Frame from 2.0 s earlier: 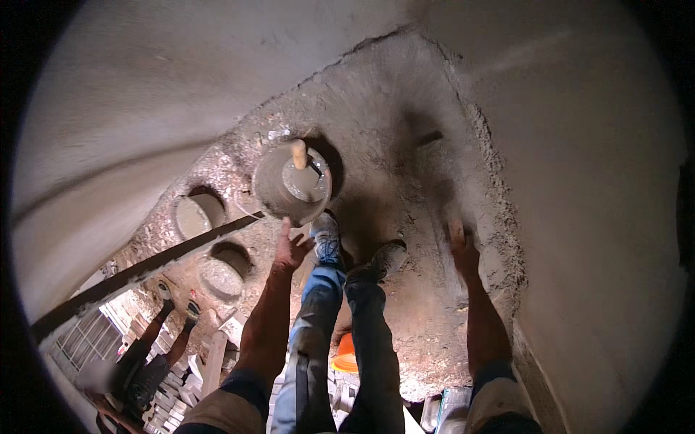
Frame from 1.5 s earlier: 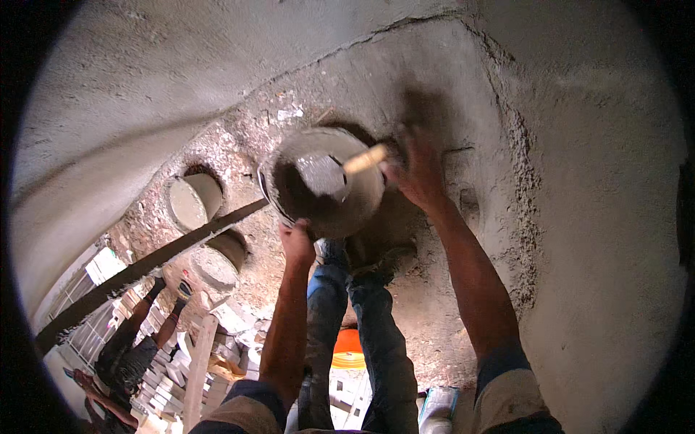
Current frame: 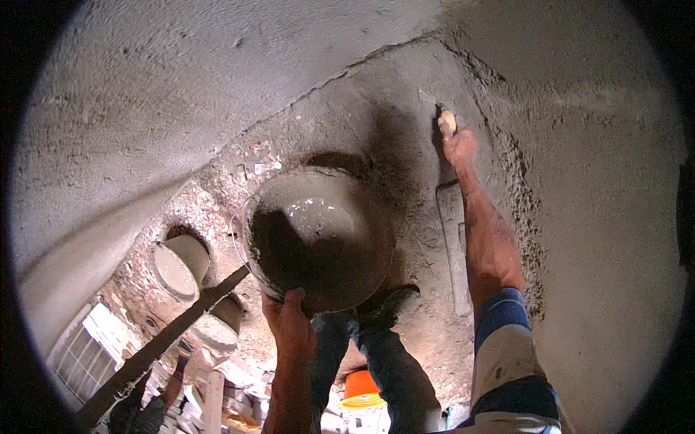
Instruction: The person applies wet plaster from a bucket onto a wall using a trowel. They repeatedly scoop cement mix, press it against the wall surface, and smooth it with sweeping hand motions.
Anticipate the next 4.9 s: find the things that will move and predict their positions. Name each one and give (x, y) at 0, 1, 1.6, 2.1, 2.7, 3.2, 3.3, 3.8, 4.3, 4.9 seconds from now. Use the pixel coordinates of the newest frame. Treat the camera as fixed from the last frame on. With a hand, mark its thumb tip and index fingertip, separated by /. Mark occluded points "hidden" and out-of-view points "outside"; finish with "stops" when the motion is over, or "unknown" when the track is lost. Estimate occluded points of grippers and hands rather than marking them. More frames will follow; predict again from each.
cement-coated plaster bucket: (317, 239) (311, 237) (315, 239) (329, 237) (402, 235) (506, 373) (534, 410) hidden hidden hidden
wooden-handled trowel: (439, 106) (426, 107) (446, 87) (469, 109) (484, 121) (498, 354) (512, 375) (516, 426) outside outside
left hand: (304, 295)/(288, 266) (293, 298)/(271, 269) (295, 298)/(272, 270) (306, 292)/(287, 268) (312, 291)/(304, 269) (304, 309)/(295, 281) (320, 338)/(313, 306) outside/(481, 421) outside outside
right hand: (446, 123)/(458, 127) (432, 124)/(431, 127) (457, 111)/(467, 111) (483, 151)/(495, 139) (474, 151)/(480, 155) (444, 365)/(453, 352) (456, 381)/(468, 366) (469, 421)/(471, 415) outside outside

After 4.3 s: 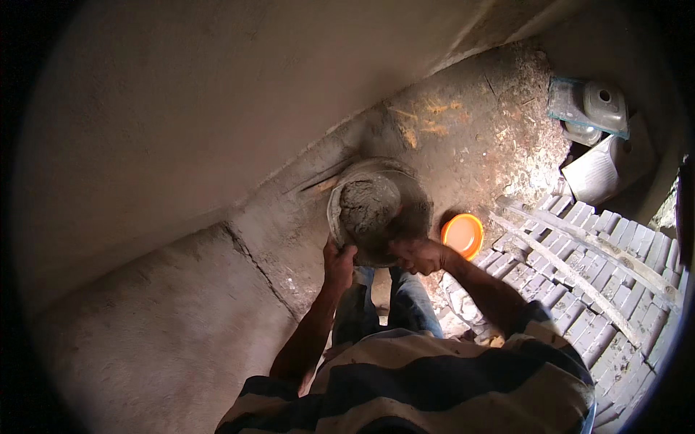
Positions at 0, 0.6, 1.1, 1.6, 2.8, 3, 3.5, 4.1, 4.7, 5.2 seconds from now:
cement-coated plaster bucket: (378, 213) (457, 204) (464, 220) (447, 267) (462, 300) (461, 303) (466, 283) (461, 242) (468, 226) (483, 220)
wooden-handled trowel: (386, 241) (496, 216) (465, 223) (429, 259) (451, 310) (479, 300) (468, 300) (489, 217) (459, 254) (473, 252)
left hand: (355, 245)/(351, 230) (432, 223)/(429, 202) (439, 219)/(433, 193) (424, 246)/(446, 222) (441, 299)/(441, 271) (443, 302)/(444, 278) (435, 291)/(424, 254) (437, 241)/(441, 216) (438, 227)/(439, 203) (452, 226)/(455, 203)
right hand: (398, 240)/(393, 252) (498, 243)/(496, 235) (461, 245)/(462, 244) (405, 277)/(402, 282) (445, 331)/(445, 328) (470, 318)/(473, 313) (463, 326)/(461, 323) (497, 263)/(496, 260) (458, 271)/(459, 269) (473, 287)/(477, 280)

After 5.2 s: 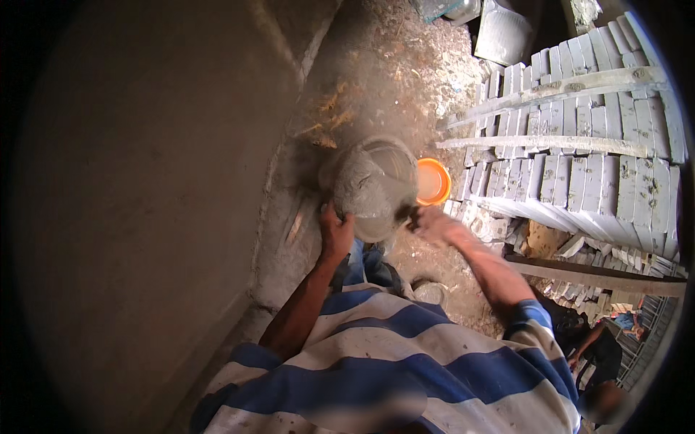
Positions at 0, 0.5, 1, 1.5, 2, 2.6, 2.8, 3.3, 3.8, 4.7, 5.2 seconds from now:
cement-coated plaster bucket: (372, 189) (351, 175) (333, 135) (295, 144) (280, 180) (285, 185) (310, 145) (303, 131) (301, 119) (293, 154) (278, 120)
wooden-handled trowel: (395, 212) (364, 191) (353, 141) (487, 1) outside (294, 163) (333, 138) (321, 143) outside (301, 129) (312, 120)
left hand: (348, 214)/(342, 195) (321, 201)/(311, 179) (310, 161)/(290, 151) (285, 177)/(279, 172) (285, 220)/(273, 213) (277, 215)/(267, 208) (273, 201)/(261, 189) (285, 170)/(273, 157) (290, 145)/(288, 145) (287, 184)/(281, 183) (266, 154)/(243, 140)
right hand: (414, 237)/(419, 228) (381, 228)/(377, 218) (367, 184)/(364, 179) (485, 28)/(478, 29) outside (327, 177)/(327, 167) (341, 193)/(335, 186) (349, 174)/(345, 173) (466, 10)/(455, 8) (326, 138)/(318, 130) (341, 120)/(336, 118)

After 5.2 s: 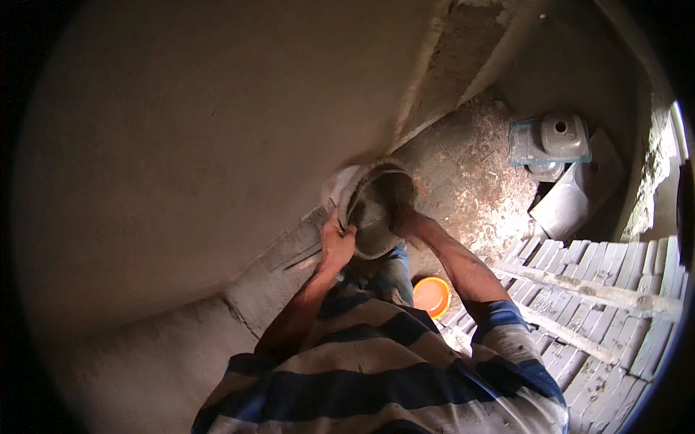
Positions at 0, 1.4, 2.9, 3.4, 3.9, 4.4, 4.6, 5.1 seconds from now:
cement-coated plaster bucket: (371, 207) (367, 201) (392, 197) (380, 183) (311, 238) (271, 287) (271, 288) (293, 241)
wooden-handled trowel: (386, 212) (638, 205) (380, 206) (527, 142) (433, 30) (432, 54) (434, 65) (462, 138)
left hand: (345, 225)/(335, 201) (347, 221)/(346, 218) (359, 212)/(356, 188) (357, 200)/(353, 201) (314, 274)/(308, 260) (302, 236)/(294, 230) (301, 230)/(293, 224) (306, 234)/(298, 227)
right hand: (406, 227)/(403, 222) (619, 174)/(619, 186) (383, 232)/(382, 235) (519, 171)/(509, 168) (426, 48)/(433, 51) (415, 52)/(409, 49) (422, 62)/(418, 60) (452, 150)/(451, 152)

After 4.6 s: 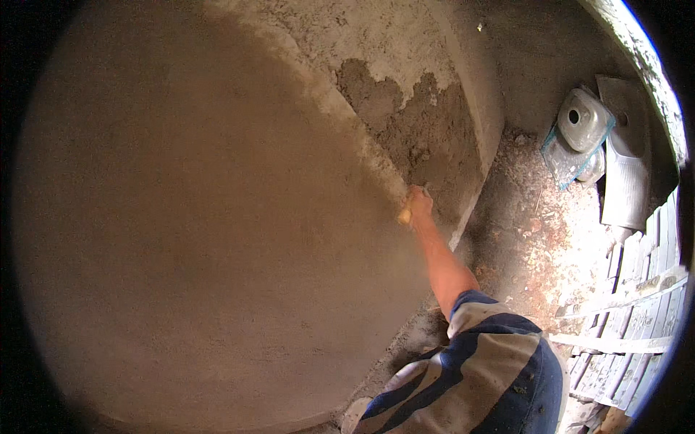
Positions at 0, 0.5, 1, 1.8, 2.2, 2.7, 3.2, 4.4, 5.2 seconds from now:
cement-coated plaster bucket: (356, 416) (368, 379) (425, 286) (412, 296) (413, 289) (408, 302) (405, 298) (424, 269) (465, 256)
wooden-handled trowel: (426, 182) (488, 230) (422, 291) (418, 289) (410, 286) (408, 297) (406, 301) (425, 275) (465, 289)
left hand: (375, 368)/(369, 364) (377, 371)/(371, 367) (408, 313)/(401, 299) (398, 327)/(390, 311) (394, 319)/(389, 304) (382, 322)/(376, 304) (385, 317)/(379, 301) (395, 296)/(391, 284) (445, 288)/(439, 274)
right hand: (414, 189)/(411, 186) (482, 250)/(485, 249) (441, 303)/(444, 300) (439, 317)/(442, 304) (417, 312)/(425, 303) (419, 309)/(424, 300) (421, 321)/(425, 311) (442, 288)/(440, 289) (476, 307)/(471, 305)

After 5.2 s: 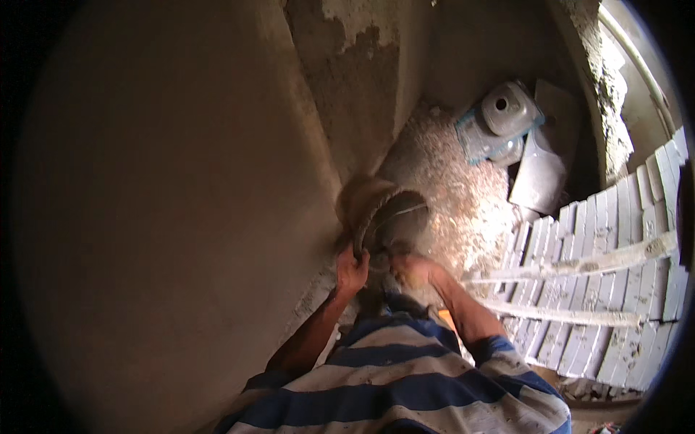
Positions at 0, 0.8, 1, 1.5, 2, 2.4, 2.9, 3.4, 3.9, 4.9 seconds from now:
cement-coated plaster bucket: (383, 219) (331, 254) (316, 292) (301, 330) (308, 331) (314, 314) (315, 319) (325, 317) (324, 320) (319, 334)
wooden-handled trowel: (380, 252) (516, 128) (501, 138) (325, 155) (300, 95) (430, 55) (333, 154) (345, 93) (314, 106) (334, 139)
left hand: (362, 252)/(355, 237) (317, 280)/(309, 275) (302, 313)/(296, 309) (299, 365)/(297, 355) (306, 362)/(303, 353) (309, 351)/(306, 341) (317, 355)/(311, 345) (319, 352)/(314, 341) (317, 347)/(312, 337) (317, 359)/(312, 349)
right hand: (393, 271)/(387, 268) (480, 147)/(484, 141) (447, 134)/(459, 141) (292, 177)/(293, 178) (277, 117)/(270, 122) (417, 91)/(402, 79) (319, 188)/(317, 188) (329, 117)/(326, 120) (321, 127)/(309, 132) (309, 156)/(308, 158)

